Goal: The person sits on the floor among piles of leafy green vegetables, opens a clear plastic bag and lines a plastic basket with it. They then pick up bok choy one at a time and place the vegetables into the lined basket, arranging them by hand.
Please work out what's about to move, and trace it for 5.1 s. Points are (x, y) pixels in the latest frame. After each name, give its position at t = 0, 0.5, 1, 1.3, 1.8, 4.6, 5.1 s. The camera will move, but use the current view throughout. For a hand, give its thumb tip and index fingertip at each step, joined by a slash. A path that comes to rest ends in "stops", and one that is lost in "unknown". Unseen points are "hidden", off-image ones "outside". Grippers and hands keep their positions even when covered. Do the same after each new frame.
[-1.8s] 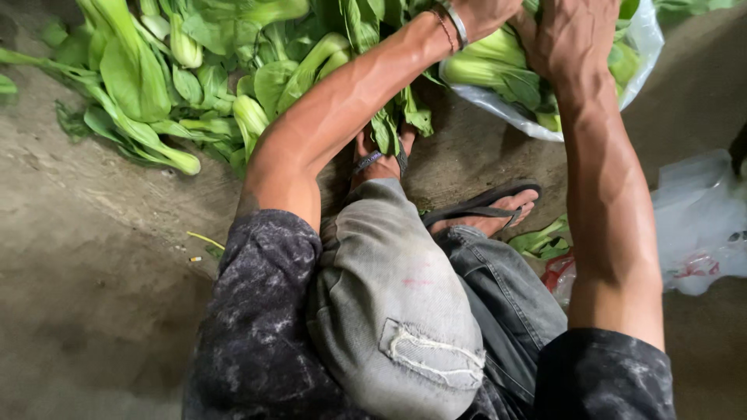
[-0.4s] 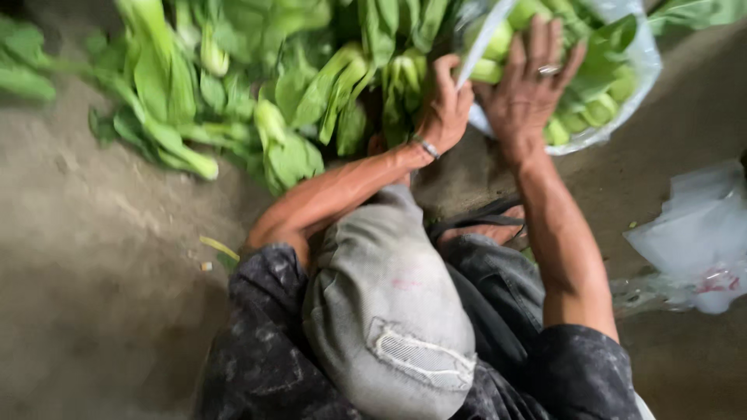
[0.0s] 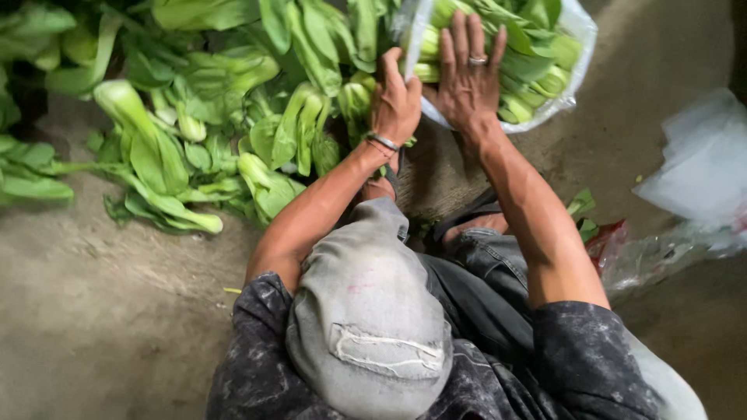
clear plastic bag of bok choy: (496, 49) (474, 52) (472, 54) (478, 47) (470, 48) (477, 51) (477, 51)
left hand: (415, 76)/(399, 47) (444, 68)/(475, 45) (444, 69)/(457, 34) (457, 74)/(476, 21) (476, 70)/(496, 24) outside outside
right hand: (418, 74)/(449, 24) (530, 51)/(551, 33) unknown

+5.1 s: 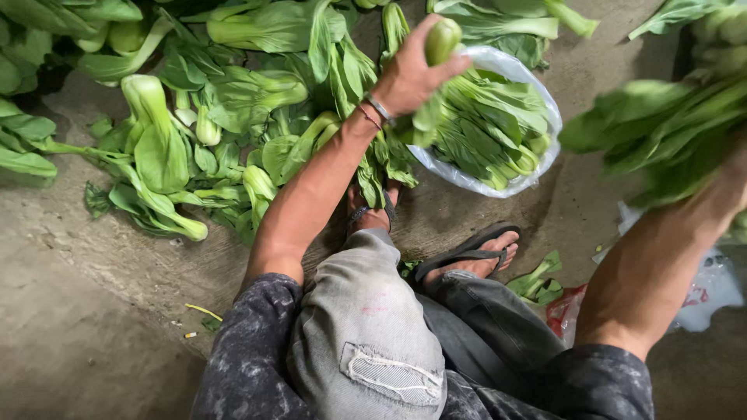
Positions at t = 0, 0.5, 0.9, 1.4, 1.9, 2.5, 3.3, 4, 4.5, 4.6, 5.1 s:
bunch of bok choy: (437, 61) (485, 134) (434, 161) (300, 181) (321, 170) (371, 174) (396, 161) (301, 183) (243, 187) (276, 158) (370, 157)
small bok choy head: hidden (376, 139) (376, 139) (381, 157) (391, 158) (403, 156) (422, 155) hidden hidden hidden hidden
leafy bok choy head: hidden hidden hidden hidden hidden hidden hidden hidden (346, 74) (403, 113) (408, 155)
left hand: (473, 60)/(456, 43) (483, 129)/(479, 95) (446, 196)/(434, 142) (313, 186)/(301, 151) (327, 173)/(322, 139) (375, 176)/(380, 152) (417, 180)/(396, 139) (300, 182)/(286, 166) (261, 190)/(215, 163) (301, 177)/(248, 133) (384, 182)/(352, 134)
right hand: (719, 96)/(707, 74) (491, 142)/(509, 110) (439, 162)/(443, 121) (375, 140)/(397, 106) (395, 163)/(394, 115) (401, 155)/(404, 134) (407, 142)/(420, 132) (341, 93)/(326, 63) (382, 63)/(375, 35) (413, 64)/(395, 50) (397, 166)/(425, 119)

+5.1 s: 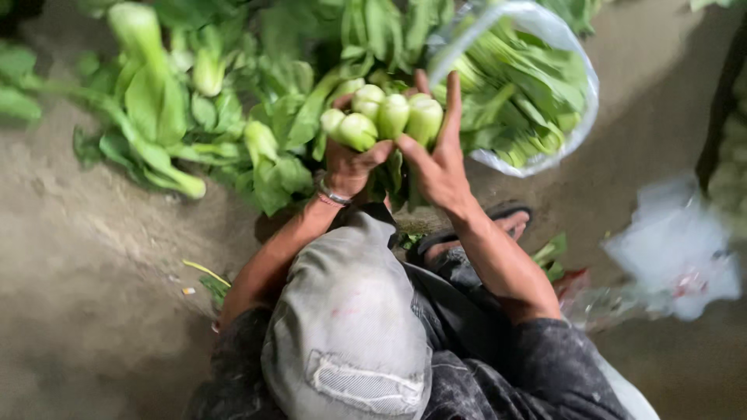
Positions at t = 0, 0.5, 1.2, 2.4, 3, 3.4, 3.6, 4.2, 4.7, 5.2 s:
clear plastic bag of bok choy: (516, 87) (516, 87) (516, 87) (503, 82) (505, 78) (504, 79) (504, 80) (501, 75) (504, 82) (502, 84)
bunch of bok choy: (383, 121) (451, 127) (545, 141) (477, 98) (479, 85) (477, 87) hidden hidden hidden hidden
leafy bok choy head: (424, 123) (484, 124) (590, 132) hidden hidden hidden hidden hidden hidden hidden
left hand: (396, 150)/(365, 95) (438, 170)/(443, 147) (482, 169)/(472, 109) (433, 92)/(422, 86) (459, 49)/(453, 51) (462, 53)/(460, 33) (474, 63)/(465, 41) (457, 119)/(443, 114) (484, 145)/(484, 134) (458, 103)/(443, 88)
right hand: (413, 134)/(447, 84) (440, 151)/(526, 99) (509, 188)/(624, 120) (460, 133)/(501, 77) (466, 101)/(504, 31) (468, 75)/(486, 40) (469, 75)/(491, 35) (465, 126)/(474, 100) (466, 123)/(483, 119) (452, 121)/(467, 121)

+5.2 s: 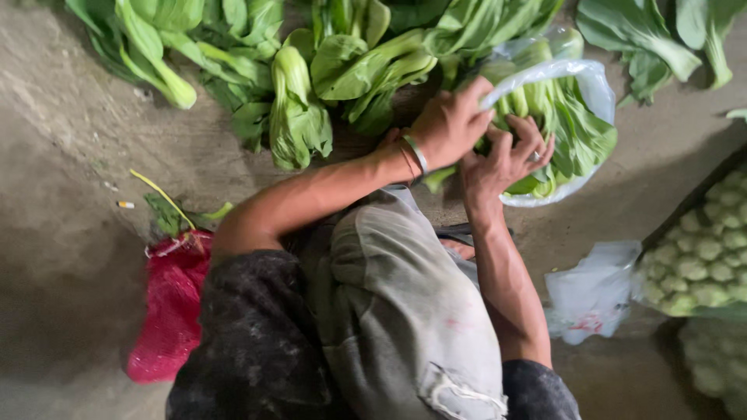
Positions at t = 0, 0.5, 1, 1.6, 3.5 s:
clear plastic bag of bok choy: (543, 114) (533, 114) (529, 112) (542, 118) (520, 124)
left hand: (492, 112)/(485, 91) (466, 122)/(464, 94) (486, 139)/(474, 125) (564, 67)/(573, 52) unknown
right hand: (477, 126)/(490, 132) (468, 128)/(481, 122) (464, 123)/(485, 116) (537, 97)/(552, 87) (654, 135)/outside

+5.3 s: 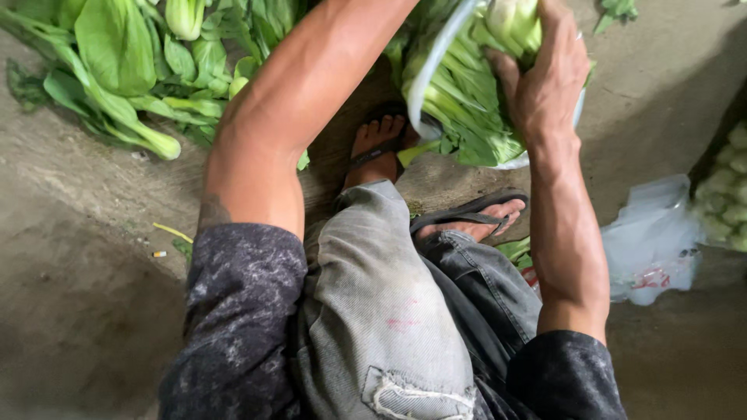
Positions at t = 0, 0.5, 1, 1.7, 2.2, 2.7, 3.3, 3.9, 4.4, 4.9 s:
clear plastic bag of bok choy: (493, 72) (496, 71) (504, 68) (503, 65) (507, 71) (481, 89) (461, 92) (464, 77) (505, 66) (541, 90)
loose bok choy leaf: (418, 152) (418, 152) (418, 152) (418, 152) (418, 152) (418, 152) (463, 208) hidden hidden hidden
right hand: (496, 48)/(542, 2) (487, 51)/(523, 9) (495, 33)/(531, 11) (494, 51)/(502, 33) (576, 28)/outside (435, 214)/(430, 171) (463, 238)/(468, 233) (518, 122)/(531, 116) unknown

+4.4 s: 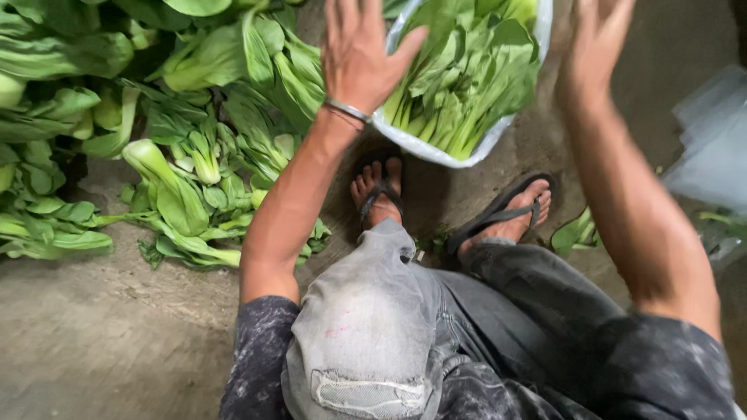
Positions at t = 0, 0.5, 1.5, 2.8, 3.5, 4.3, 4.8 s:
clear plastic bag of bok choy: (458, 72) (508, 71) (517, 85) (508, 80) (515, 84) (523, 88) (526, 84)
left hand: (433, 38)/outside (497, 228)/(510, 205) (460, 133)/(447, 126) (462, 117)/(441, 92) (463, 112)/(449, 113) (450, 108)/(438, 99) (445, 105)/(434, 88)

